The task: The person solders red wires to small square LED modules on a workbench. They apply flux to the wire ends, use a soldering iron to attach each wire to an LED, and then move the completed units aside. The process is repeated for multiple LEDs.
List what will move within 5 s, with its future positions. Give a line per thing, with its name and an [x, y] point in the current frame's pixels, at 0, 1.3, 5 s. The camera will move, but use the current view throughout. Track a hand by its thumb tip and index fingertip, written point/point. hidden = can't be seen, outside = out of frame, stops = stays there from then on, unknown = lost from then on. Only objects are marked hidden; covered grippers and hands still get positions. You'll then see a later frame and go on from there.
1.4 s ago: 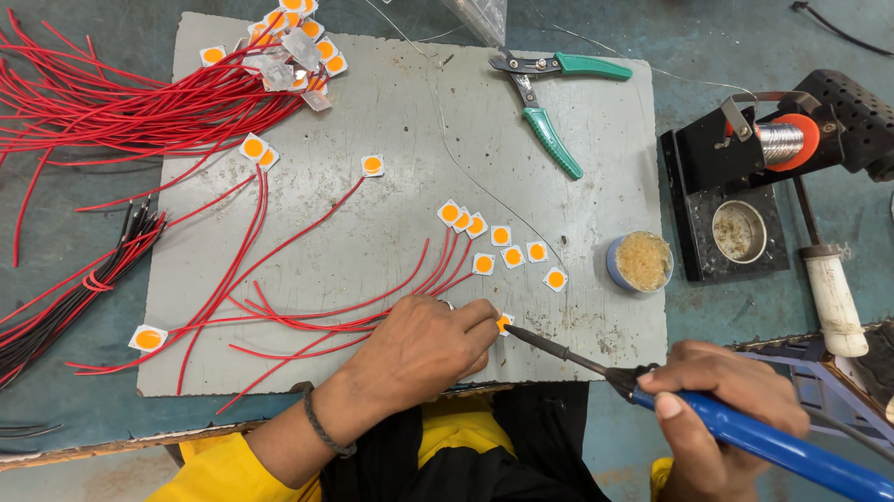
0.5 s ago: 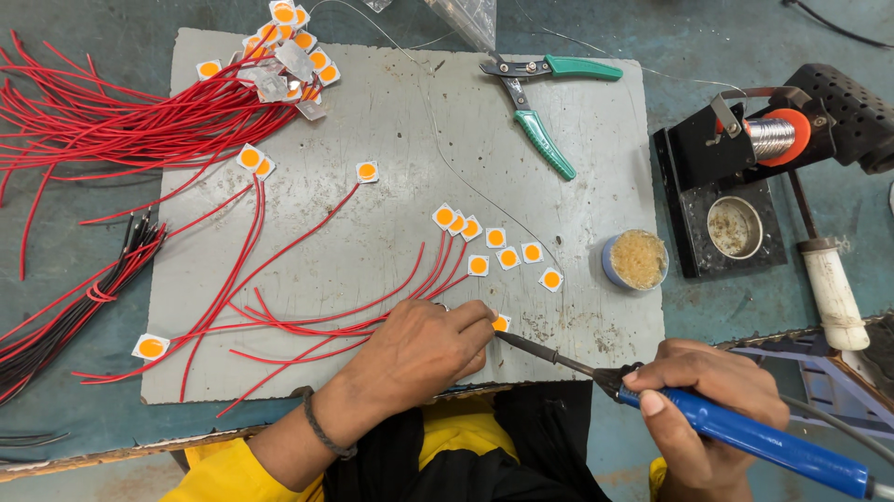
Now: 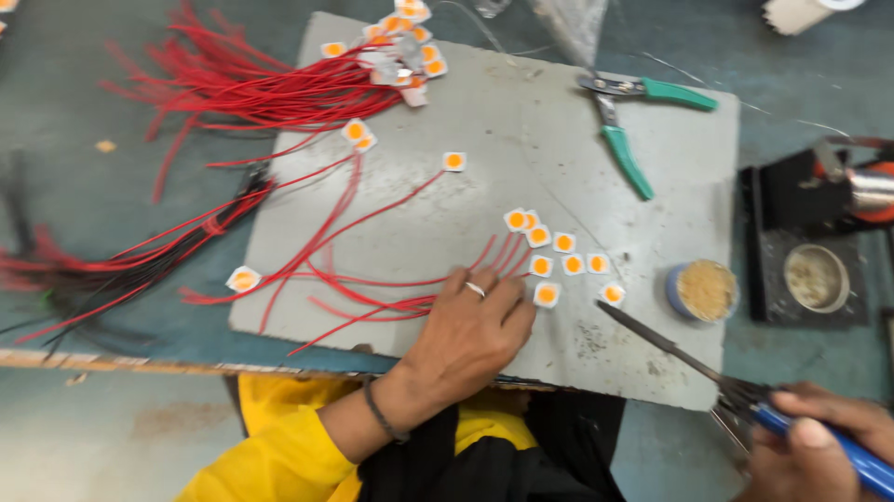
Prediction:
blue-handled soldering iron: [768, 416] [781, 369] [877, 419]
tied bundle of black and red wires: [161, 254] [161, 254] [215, 222]
LED module with red wire: [546, 294] [539, 270] hidden
left hand: [525, 325]/[528, 308] [242, 267]/[229, 269] [240, 231]/[220, 203]
right hand: [791, 407]/[781, 394] [776, 375]/[770, 379] outside/[892, 412]

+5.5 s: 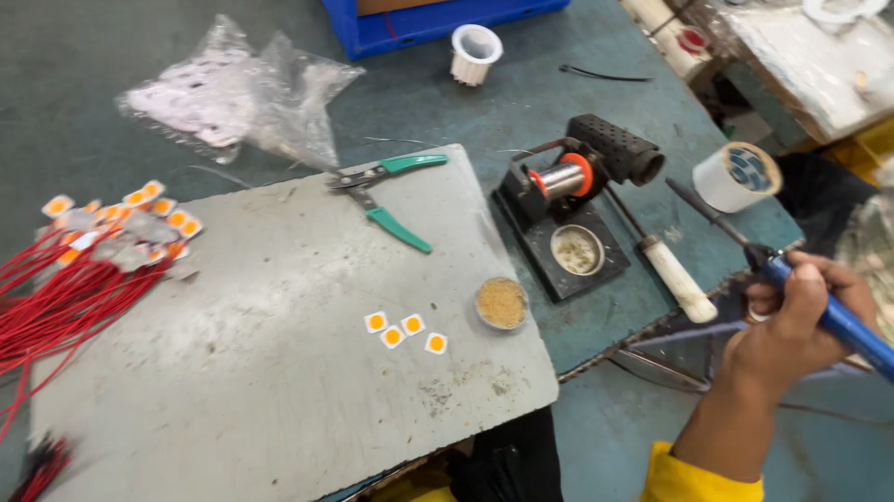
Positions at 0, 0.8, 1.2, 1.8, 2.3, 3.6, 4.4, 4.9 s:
blue-handled soldering iron: [782, 272] [701, 214] [664, 188] stops
green-handled wire stripper: [384, 191] [384, 191] [384, 191] [380, 203] [384, 165] outside outside outside
single red wire: [128, 449] outside outside outside outside outside outside hidden
right hand: [809, 275]/[807, 271] [650, 258]/[652, 249] [666, 203]/[673, 192] [345, 266]/[332, 181] [359, 229]/[325, 155] outside outside outside

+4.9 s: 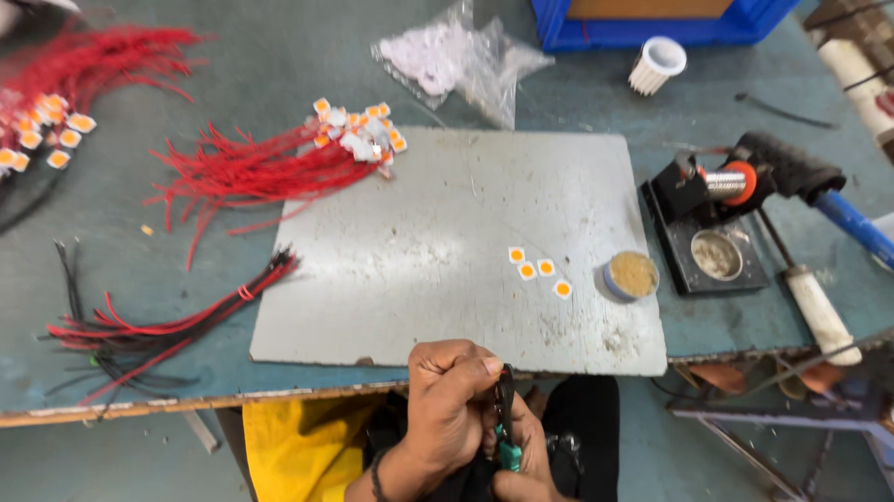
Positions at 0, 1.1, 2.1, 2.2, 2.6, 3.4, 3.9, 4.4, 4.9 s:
green-handled wire stripper: [506, 425] [590, 164] [595, 153] stops
small blue cup of flux: [630, 276] [630, 276] [630, 276] [630, 276] [630, 276] [622, 314] [624, 320] [623, 322] [643, 282]
single red wire: hidden hidden [241, 379] [280, 357] [455, 285] [508, 296] [504, 299] [505, 299] [429, 279]
left hand: [487, 365]/[464, 403] [449, 354]/[467, 365] [323, 346]/[320, 326] [334, 343]/[326, 332] [517, 311]/[509, 307] [592, 324]/[591, 309] [589, 328]/[586, 313] [590, 326]/[587, 313] [507, 286]/[504, 280]
right hand: [497, 475]/[486, 419] [571, 211]/[577, 143] [631, 181]/[637, 133] [680, 230]/[687, 177] [617, 306]/[684, 242] [607, 338]/[705, 295] [607, 345]/[711, 300] [607, 347]/[711, 301] [628, 304]/[707, 246]

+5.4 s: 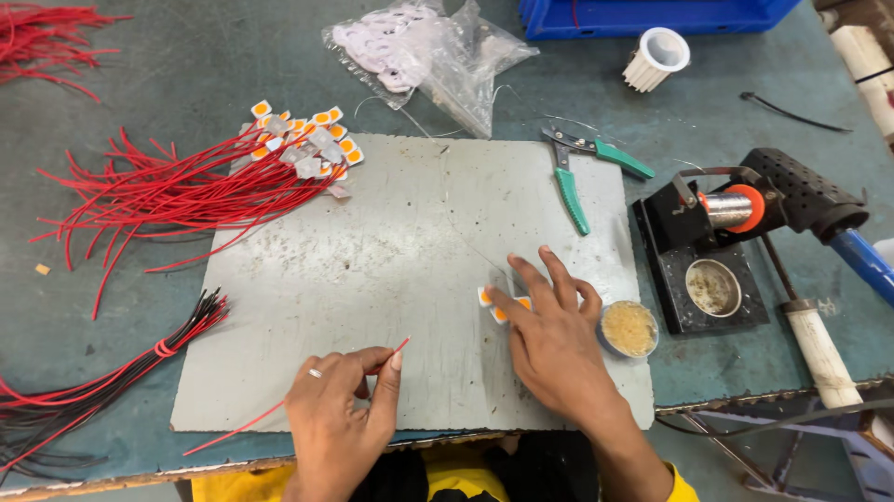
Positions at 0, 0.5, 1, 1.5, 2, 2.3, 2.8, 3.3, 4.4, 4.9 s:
blue-handled soldering iron: [847, 244] [847, 244] [847, 244] [847, 244] [847, 244] [847, 244] hidden hidden [641, 405] [602, 410]
single red wire: [293, 399] [347, 376] [372, 396] [367, 405] [372, 384] [369, 381] [371, 376] [371, 374] [365, 378] [366, 380]
square LED module: [500, 312] [491, 358] [490, 360] [495, 368] [495, 368] [495, 368] [496, 368] [494, 368] stops
left hand: [397, 358]/[389, 359] [458, 382]/[454, 366] [475, 406]/[462, 407] [460, 405]/[468, 380] [466, 397]/[470, 379] [464, 402]/[464, 391] stops
right hand: [522, 330]/[490, 301] [516, 366]/[495, 353] [536, 369]/[519, 350] [510, 375]/[509, 353] [691, 365]/[703, 346] [872, 347]/[855, 348] [861, 279]/[843, 277] [877, 409]/[856, 409] [669, 406]/[665, 399] [623, 413]/[624, 404]

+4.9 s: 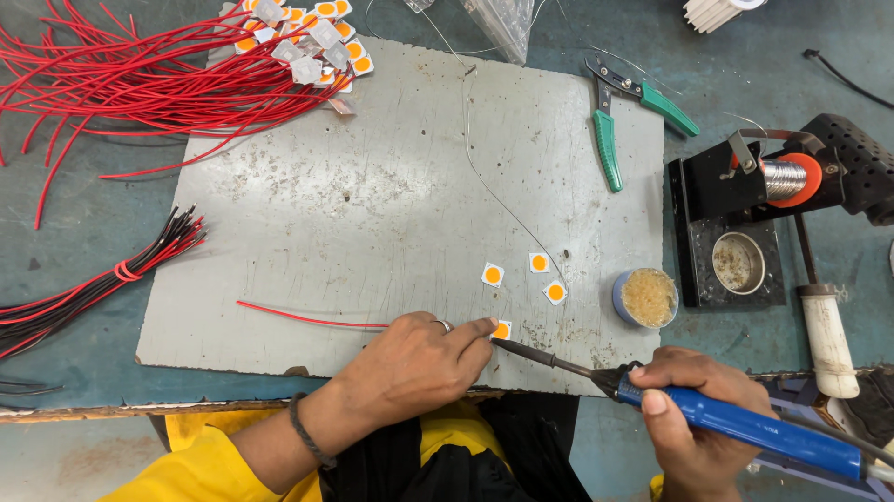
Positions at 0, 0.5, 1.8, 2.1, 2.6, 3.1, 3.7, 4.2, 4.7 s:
blue-handled soldering iron: [645, 392] [632, 416] [629, 410] [645, 413] [638, 418] [636, 404] [757, 393] [716, 315] [891, 444]
tied bundle of black and red wires: [81, 296] [81, 296] [81, 296] [81, 296] [81, 296] [81, 296] [81, 296] [81, 296] [241, 323]
single red wire: [363, 326] [363, 326] [363, 325] [364, 325] [364, 325] [362, 325] [73, 118] hidden hidden
square LED module: [500, 330] [500, 331] [500, 331] [501, 331] [501, 331] [500, 326] [365, 47] [263, 30] [263, 30]
left hand: [463, 358]/[465, 347] [466, 356]/[463, 349] [467, 353]/[463, 348] [467, 355]/[464, 348] [466, 354]/[463, 349] [465, 355]/[460, 348] [304, 87]/[293, 68] [127, 296]/[66, 243] [267, 305]/[256, 277]
right hand: [646, 390]/[646, 379] [621, 412]/[628, 399] [627, 410]/[635, 398] [648, 413]/[648, 396] [641, 419]/[641, 403] [641, 396]/[643, 383] [776, 358]/[752, 354] [772, 315]/[747, 311] outside/[866, 441]

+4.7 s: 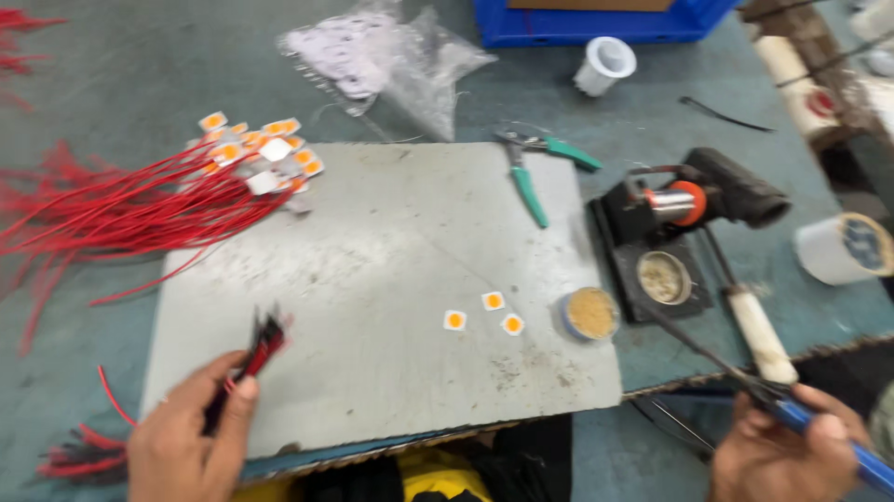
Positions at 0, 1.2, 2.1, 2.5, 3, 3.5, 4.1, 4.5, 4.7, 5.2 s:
blue-handled soldering iron: [789, 411] [589, 480] [820, 297] hidden hidden hidden hidden hidden hidden hidden
tied bundle of black and red wires: [223, 404] [312, 407] [316, 445] [378, 435] [391, 432] [394, 438] stops
left hand: [245, 383]/[234, 359] [342, 380]/[332, 368] [345, 432]/[341, 409] [382, 430]/[399, 429] [400, 437]/[410, 433] [406, 448]/[412, 437] [409, 454]/[413, 446] stops
right hand: [832, 436]/[800, 418] [560, 489]/[578, 473] [831, 298]/[830, 291] [647, 340]/[648, 343] [431, 446]/[426, 418] [429, 428]/[425, 399] [424, 431]/[421, 401] [422, 432]/[419, 401] [426, 423]/[420, 397] [421, 422]/[421, 384]

